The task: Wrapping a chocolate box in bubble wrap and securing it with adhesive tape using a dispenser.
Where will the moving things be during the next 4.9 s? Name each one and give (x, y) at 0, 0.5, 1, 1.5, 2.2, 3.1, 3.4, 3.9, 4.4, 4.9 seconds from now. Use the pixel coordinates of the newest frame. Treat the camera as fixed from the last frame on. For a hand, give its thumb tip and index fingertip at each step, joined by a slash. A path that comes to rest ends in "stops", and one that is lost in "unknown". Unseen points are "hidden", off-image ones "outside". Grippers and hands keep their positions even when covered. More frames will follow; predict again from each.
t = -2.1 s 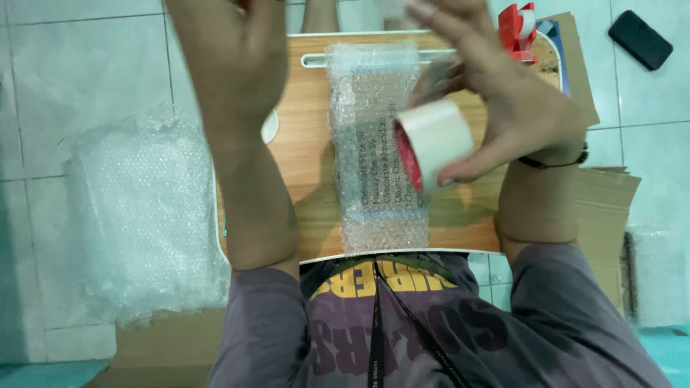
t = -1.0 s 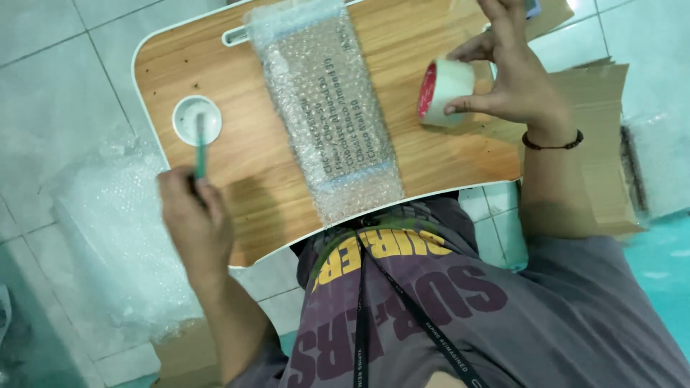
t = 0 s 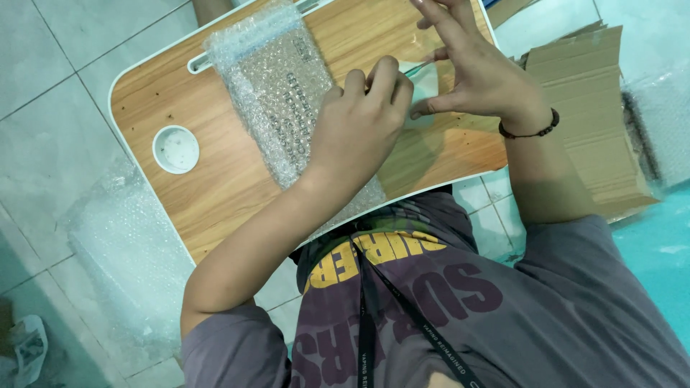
clear tape roll with red core: (423, 91) (432, 86) (415, 98) (419, 99) hidden (484, 87) stops
green utility knife: (408, 73) (419, 70) (355, 66) (187, 138) (184, 150) (187, 172) stops
strip of clear tape: hidden hidden (408, 26) (414, 30) (401, 45) (351, 102) (369, 112) (374, 113) (364, 146) (353, 163)
left hand: (400, 90)/(384, 83) (399, 91)/(394, 89) (347, 88)/(342, 79) (196, 167)/(179, 143) (221, 170)/(199, 151) (352, 123)/(348, 101) (370, 141)/(357, 107) (384, 144)/(350, 94) (360, 149)/(360, 142) (337, 175)/(339, 169)
right hand: (419, 119)/(412, 0) (419, 103)/(411, 3) (409, 122)/(414, 0) (416, 117)/outside (431, 123)/(402, 26) (373, 142)/(362, 62) (377, 110)/(385, 83) (388, 107)/(394, 95) (369, 148)/(384, 129) (365, 152)/(370, 135)

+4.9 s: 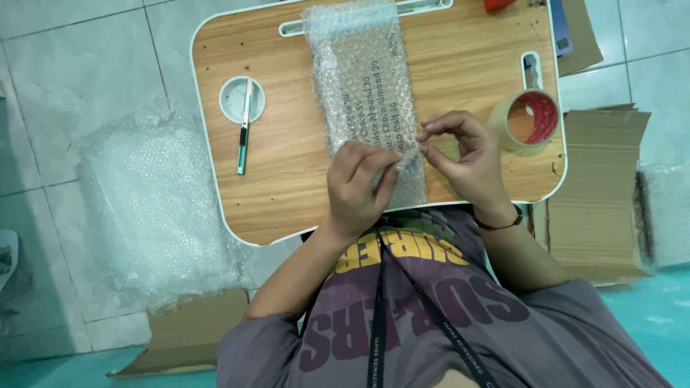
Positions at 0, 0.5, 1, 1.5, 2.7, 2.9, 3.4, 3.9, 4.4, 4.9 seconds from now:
bubble-wrapped chocolate box: (363, 102) (365, 104) (354, 74) (358, 95) stops
strip of clear tape: (410, 154) (350, 173) (346, 163) (375, 158) (379, 178) (378, 173) (379, 175) (375, 171) stops
left hand: (398, 160)/(401, 154) (339, 165)/(331, 165) (329, 150)/(316, 145) (392, 142)/(365, 145) (353, 175)/(352, 176) (354, 174)/(350, 174) (348, 171)/(352, 179) (349, 161)/(347, 171) stops
right hand: (418, 148)/(429, 132) (378, 181)/(383, 130) (373, 140)/(372, 89) (386, 175)/(388, 127) (400, 168)/(411, 146) (398, 157)/(408, 141) (400, 158)/(403, 156) (393, 155)/(403, 144) (396, 152)/(410, 145) (393, 152)/(409, 144)

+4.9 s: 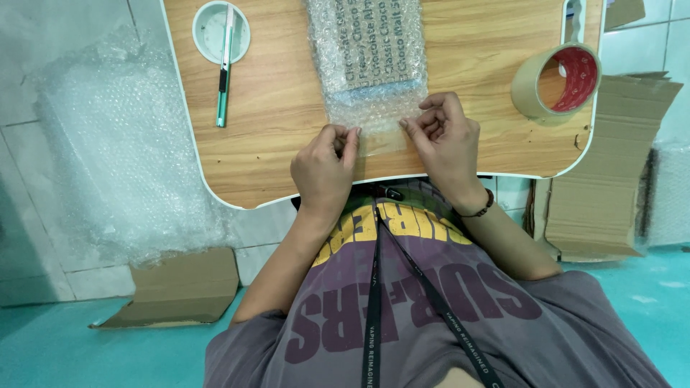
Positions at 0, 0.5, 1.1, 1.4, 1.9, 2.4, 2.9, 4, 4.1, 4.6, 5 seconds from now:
bubble-wrapped chocolate box: (369, 45) (369, 45) (364, 45) (362, 45) (359, 43) (380, 37) (363, 40) (358, 49) (357, 49) (367, 56) (365, 60)
strip of clear tape: (382, 139) (379, 135) (380, 136) (378, 142) (377, 146) (408, 156) (366, 146) (388, 145) (395, 143) (376, 145) (372, 150)
left hand: (353, 130)/(348, 143) (356, 132)/(335, 140) (348, 130)/(319, 118) (342, 130)/(319, 125) (328, 92)/(300, 96) (357, 62)/(336, 19) (321, 56)/(329, 33) (383, 114)/(389, 107) (390, 128)/(393, 117) (317, 125)/(334, 123) (330, 139)/(345, 124)
right hand: (403, 118)/(422, 111) (404, 121)/(429, 99) (410, 118)/(436, 68) (423, 99)/(432, 76) (411, 75)/(427, 54) (420, 60)/(439, 37) (490, 76)/(464, 56) (427, 121)/(424, 121) (427, 122)/(419, 121) (423, 122)/(413, 110) (411, 115)/(407, 109)

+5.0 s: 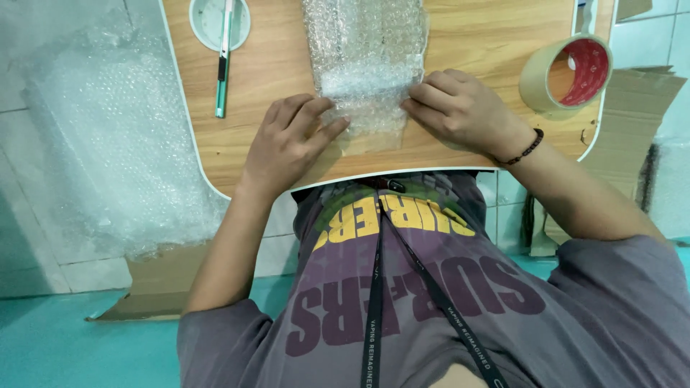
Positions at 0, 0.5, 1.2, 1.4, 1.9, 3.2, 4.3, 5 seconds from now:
bubble-wrapped chocolate box: (365, 47) (362, 39) (359, 33) (359, 31) (358, 26) (344, 2) outside outside
strip of clear tape: (372, 141) (374, 132) (372, 115) (370, 101) (370, 56) (358, 25) (357, 15) (352, 4)
left hand: (328, 130)/(344, 115) (344, 118)/(341, 115) (336, 112)/(348, 106) (333, 105)/(342, 101) (330, 71)/(335, 64) (335, 33)/(325, 40) (338, 23)/(321, 37) (315, 4)/(295, 14)
right hand: (412, 106)/(408, 99) (419, 100)/(412, 101) (391, 114)/(392, 95) (394, 100)/(395, 98) (401, 71)/(398, 51) (380, 21)/(390, 21) (371, 15)/(388, 19) (387, 0)/outside

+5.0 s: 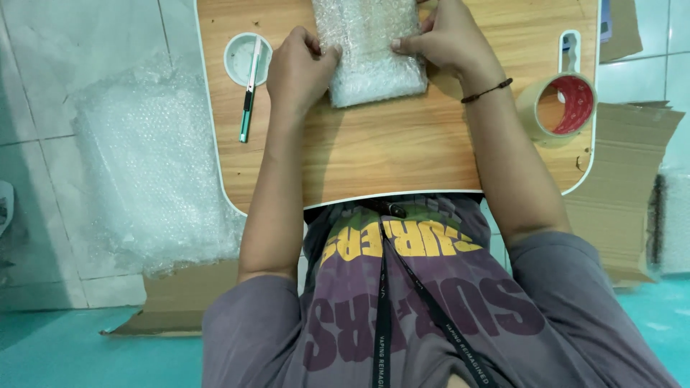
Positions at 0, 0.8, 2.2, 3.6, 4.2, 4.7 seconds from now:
bubble-wrapped chocolate box: (369, 39) (369, 30) (383, 88) (387, 99) stops
clear tape roll with red core: (556, 109) (556, 109) (556, 109) (566, 108) (511, 115) (470, 111)
strip of clear tape: (367, 50) (381, 41) hidden hidden hidden hidden
left hand: (334, 50)/(317, 58) (387, 80)/(360, 35) outside (457, 151)/(465, 93) (488, 140)/(495, 98) (442, 82)/(442, 79)
right hand: (397, 46)/(418, 38) (403, 35)/(414, 11) (456, 119)/(458, 96) (531, 141)/(612, 57) (484, 168)/(566, 57) (449, 146)/(469, 144)

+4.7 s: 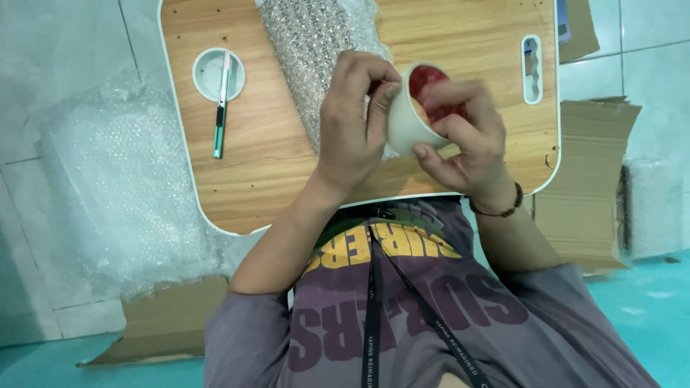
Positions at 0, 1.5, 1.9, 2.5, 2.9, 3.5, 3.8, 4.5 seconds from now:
clear tape roll with red core: (423, 108) (387, 149) (387, 154) (377, 161) (381, 177) (430, 158) (453, 136) (452, 142)
green utility knife: (222, 106) (222, 106) (222, 106) (222, 106) (222, 106) (222, 105) (229, 100) (440, 115)
left hand: (396, 82)/(396, 80) (359, 43)/(355, 30) (369, 25)/(362, 19) (362, 17)/(359, 18) (370, 39)/(374, 21) (246, 119)/(204, 99) (233, 124)/(228, 106) (429, 136)/(440, 109)
right hand: (411, 144)/(431, 141) (384, 137)/(378, 108) (387, 176)/(403, 95) (388, 178)/(402, 88) (393, 197)/(358, 85) (437, 174)/(432, 57) (459, 155)/(481, 41) (450, 166)/(470, 47)

